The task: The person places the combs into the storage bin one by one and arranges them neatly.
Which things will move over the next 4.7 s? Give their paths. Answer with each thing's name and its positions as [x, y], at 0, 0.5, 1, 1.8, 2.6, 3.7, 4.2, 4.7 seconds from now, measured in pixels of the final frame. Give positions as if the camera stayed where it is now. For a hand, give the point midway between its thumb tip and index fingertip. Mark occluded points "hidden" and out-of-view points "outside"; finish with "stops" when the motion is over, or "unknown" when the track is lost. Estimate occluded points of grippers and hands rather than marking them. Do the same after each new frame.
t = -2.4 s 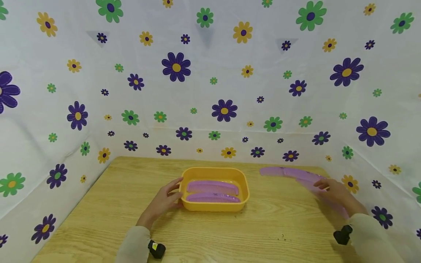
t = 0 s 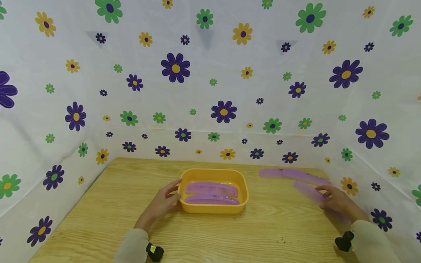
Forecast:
translucent purple comb: [322, 199] [320, 201] [320, 201] [311, 196] [301, 192] [291, 186] [285, 183] [283, 182]
right hand: [316, 195] [317, 193] [318, 191] [308, 185] [298, 182] [288, 176] [283, 175] [281, 174]

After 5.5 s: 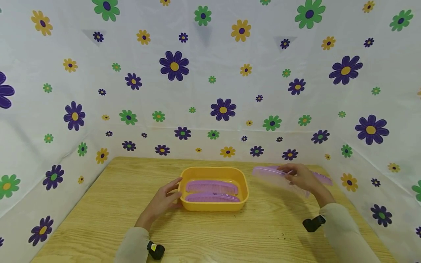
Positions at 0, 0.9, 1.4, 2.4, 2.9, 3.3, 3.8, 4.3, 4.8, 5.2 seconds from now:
translucent purple comb: [282, 180] [278, 178] [275, 178] [269, 176] [262, 176] [256, 177] [250, 177] [244, 178] [241, 179] [237, 182]
right hand: [279, 172] [276, 171] [273, 170] [268, 168] [261, 168] [256, 169] [249, 169] [244, 171] [241, 172] [237, 174]

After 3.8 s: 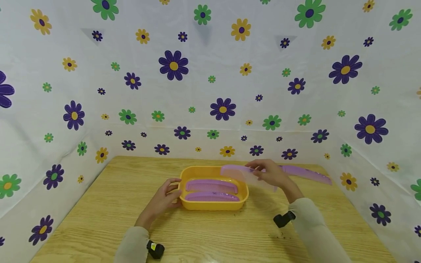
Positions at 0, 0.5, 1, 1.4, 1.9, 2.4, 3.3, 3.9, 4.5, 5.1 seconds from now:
translucent purple comb: [249, 176] [244, 178] [240, 178] [236, 181] [231, 182] [225, 183] [216, 186] [212, 189] [212, 192] [211, 193]
right hand: [249, 169] [243, 170] [240, 171] [236, 173] [231, 174] [227, 175] [218, 178] [214, 182] [213, 186] [212, 187]

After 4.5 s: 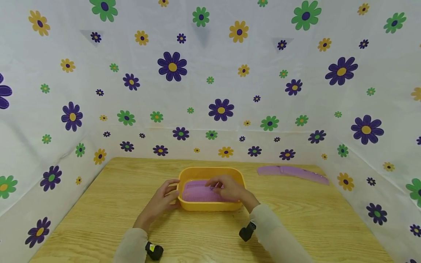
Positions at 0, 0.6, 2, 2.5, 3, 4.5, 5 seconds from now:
right hand: [211, 187] [210, 188] [215, 189] [217, 187] [222, 184] [249, 172] [263, 170]

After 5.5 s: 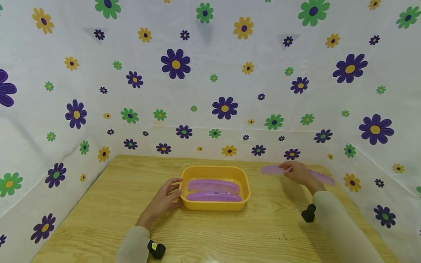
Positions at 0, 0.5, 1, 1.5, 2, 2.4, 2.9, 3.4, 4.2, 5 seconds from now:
translucent purple comb: [312, 175] [312, 175] [310, 173] [309, 172] [308, 174] [308, 176] [306, 181] [304, 188] [300, 194] [297, 193]
right hand: [280, 170] [290, 169] [295, 168] [300, 168] [300, 172] [300, 173] [298, 177] [296, 181] [291, 188] [286, 185]

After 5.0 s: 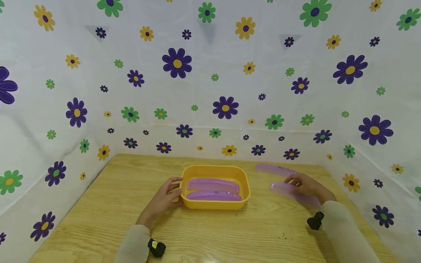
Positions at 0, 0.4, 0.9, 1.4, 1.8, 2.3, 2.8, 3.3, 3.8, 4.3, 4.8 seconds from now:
translucent purple comb: [297, 193] [293, 192] [290, 189] [286, 184] [279, 178] [267, 177] [251, 176] [242, 175] [232, 175] [224, 176] [218, 179]
right hand: [286, 185] [283, 182] [278, 177] [273, 172] [268, 168] [256, 167] [240, 168] [232, 168] [222, 167] [215, 167] [210, 170]

